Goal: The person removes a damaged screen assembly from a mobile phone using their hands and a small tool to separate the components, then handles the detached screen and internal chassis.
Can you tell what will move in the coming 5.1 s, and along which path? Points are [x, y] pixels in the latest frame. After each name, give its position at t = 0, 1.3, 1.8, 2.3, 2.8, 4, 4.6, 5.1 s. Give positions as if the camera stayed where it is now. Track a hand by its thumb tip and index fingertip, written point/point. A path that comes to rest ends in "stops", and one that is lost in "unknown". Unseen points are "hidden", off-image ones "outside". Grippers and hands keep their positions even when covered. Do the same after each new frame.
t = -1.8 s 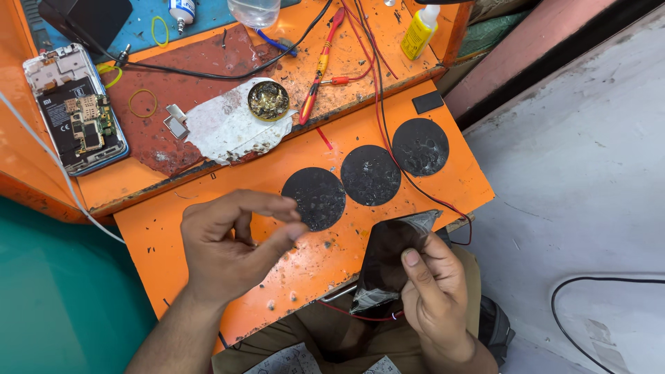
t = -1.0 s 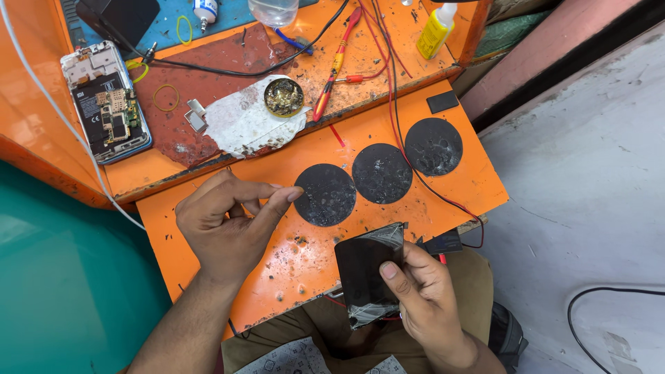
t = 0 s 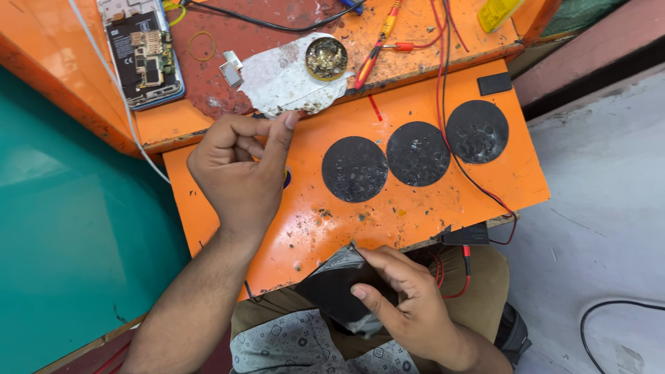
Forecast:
cracked phone screen assembly with copper back: [345, 289] [449, 253] [380, 203] [386, 227] [378, 207] [360, 178] [358, 170] [373, 172]
left hand: [287, 117]/[274, 133] [275, 115]/[278, 132] [373, 204]/[357, 219] [373, 233]/[333, 235] [368, 208]/[352, 223] [351, 182]/[354, 191] [351, 184]/[329, 207] [362, 187]/[366, 176]
right hand: [358, 290]/[356, 254] [470, 247]/[490, 216] [418, 210]/[421, 178] [423, 240]/[428, 211] [431, 226]/[418, 204] [393, 259]/[403, 218] [398, 242]/[401, 214] [386, 224]/[387, 202]

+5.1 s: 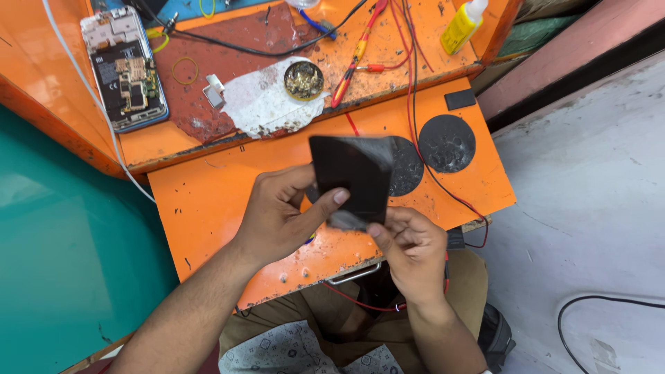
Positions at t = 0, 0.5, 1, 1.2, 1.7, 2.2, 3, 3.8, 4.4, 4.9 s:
cracked phone screen assembly with copper back: [353, 182] [379, 190] [372, 193] [382, 188] [422, 187] [425, 184] [419, 187] [395, 188] [344, 160] [342, 157]
left hand: [342, 196]/[346, 185] [334, 215]/[336, 196] [325, 198]/[331, 182] [319, 179]/[324, 195] [322, 199]/[330, 181] [323, 199]/[325, 189] [335, 209]/[335, 212] [328, 187]/[333, 166] [315, 181]/[319, 192] [319, 181]/[332, 175]
right hand: [368, 231]/[368, 210] [419, 206]/[421, 216] [441, 217]/[458, 167] [418, 194]/[416, 173] [464, 204]/[471, 182] [466, 204]/[471, 181] [457, 207]/[467, 184] [451, 214]/[454, 215] [402, 213]/[408, 186] [360, 221]/[392, 195]

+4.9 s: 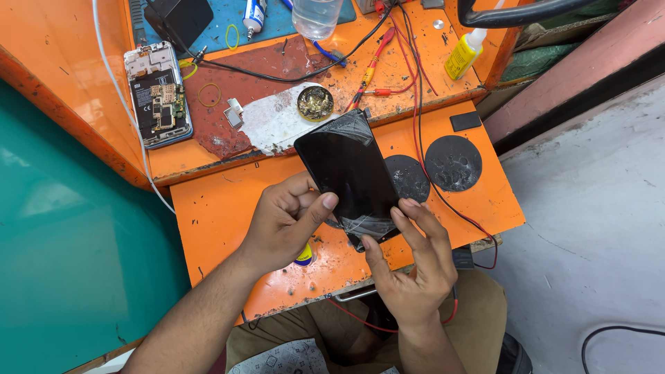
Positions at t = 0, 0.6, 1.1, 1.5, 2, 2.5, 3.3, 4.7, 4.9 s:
cracked phone screen assembly with copper back: [350, 180] [350, 181] [352, 186] [355, 202] [356, 204] [346, 193] [352, 193] stops
clear broken glass shard: hidden hidden hidden hidden hidden hidden [375, 236] [458, 221] [455, 221]
left hand: [329, 201]/[341, 196] [326, 188]/[343, 187] [325, 185]/[339, 188] [325, 186]/[340, 181] [328, 186]/[331, 189] [331, 189]/[338, 159] stops
right hand: [367, 240]/[396, 215] [364, 240]/[393, 212] [363, 242]/[393, 213] [363, 241]/[394, 211] [366, 242]/[394, 213] [357, 262]/[387, 221] [371, 252]/[396, 226] [498, 219]/[466, 220] [497, 219]/[467, 218]

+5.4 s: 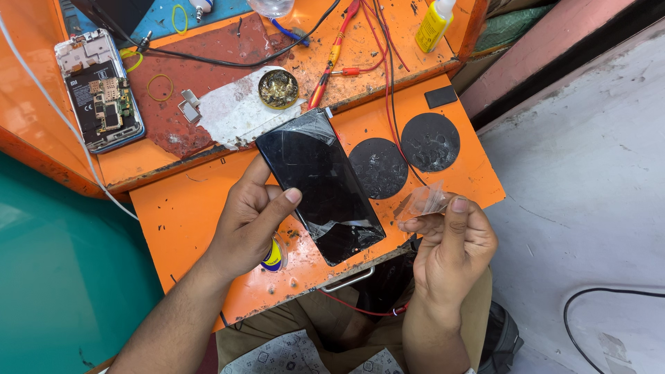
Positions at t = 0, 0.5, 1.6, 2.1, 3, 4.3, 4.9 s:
cracked phone screen assembly with copper back: [320, 187] [322, 187] [320, 185] [300, 185] [334, 189] [302, 192] [319, 188]
clear broken glass shard: [423, 204] [419, 202] [512, 153] hidden hidden hidden hidden
left hand: [294, 192]/[302, 148] [295, 193]/[303, 148] [297, 192]/[311, 185] [277, 188]/[287, 191] [304, 200]/[307, 188] [245, 170]/[258, 172] [242, 178]/[254, 155]
right hand: [463, 204]/[438, 198] [458, 203]/[437, 197] [550, 165]/[530, 161] [440, 67]/[430, 67] [358, 217]/[355, 198] [335, 224]/[333, 217] [350, 216]/[351, 201]

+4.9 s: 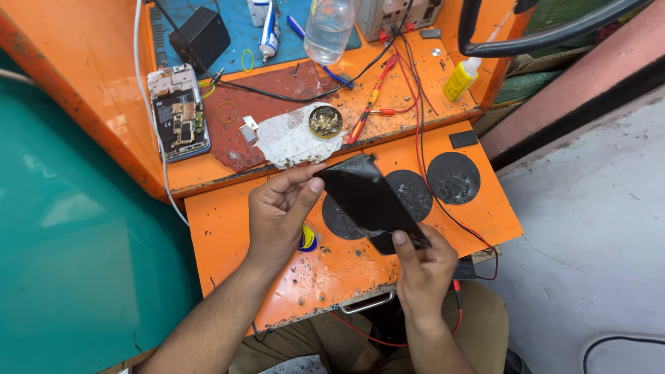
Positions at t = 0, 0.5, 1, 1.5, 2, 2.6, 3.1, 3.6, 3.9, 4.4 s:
cracked phone screen assembly with copper back: [372, 205] [379, 218] [361, 203] [351, 193] [345, 189] [343, 186] [344, 187] [349, 188] [355, 195] [362, 207]
black smartphone: [463, 268] [463, 268] [463, 268] [463, 268] [469, 289] [478, 309] [475, 308] [476, 303] [471, 284] [466, 269]
left hand: [316, 186]/[323, 170] [341, 211]/[355, 186] [328, 195]/[330, 182] [323, 187]/[321, 173] [318, 185]/[316, 172] [316, 181]/[313, 169] [320, 182]/[315, 170] [322, 183]/[320, 171] [326, 186]/[326, 173] [332, 196]/[335, 182]
right hand: [394, 235]/[396, 222] [367, 258]/[368, 258] [359, 266]/[374, 234] [445, 288]/[505, 262] [452, 313]/[498, 287] [459, 351]/[510, 328] [458, 351]/[509, 326] [455, 338]/[507, 312] [449, 292]/[492, 264] [404, 277]/[418, 241]

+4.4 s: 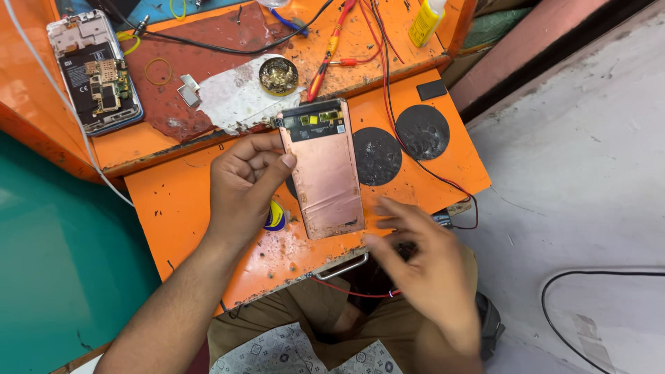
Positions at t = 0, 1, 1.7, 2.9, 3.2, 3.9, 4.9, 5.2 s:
cracked phone screen assembly with copper back: [323, 169] [307, 172] [313, 176] [294, 168] [298, 171] [295, 170] [299, 175] [301, 176]
left hand: [288, 160]/[291, 144] [312, 213]/[316, 176] [298, 183]/[308, 173] [280, 169]/[276, 175] [284, 170]/[281, 169] [279, 171]/[289, 147] [280, 168]/[283, 155] [287, 173]/[288, 166]
right hand: [373, 238]/[386, 200] [342, 219]/[342, 215] [338, 218]/[337, 224] [367, 212]/[392, 193] [365, 206]/[385, 187] [357, 205]/[380, 190] [361, 212]/[380, 193] [363, 210]/[380, 194]

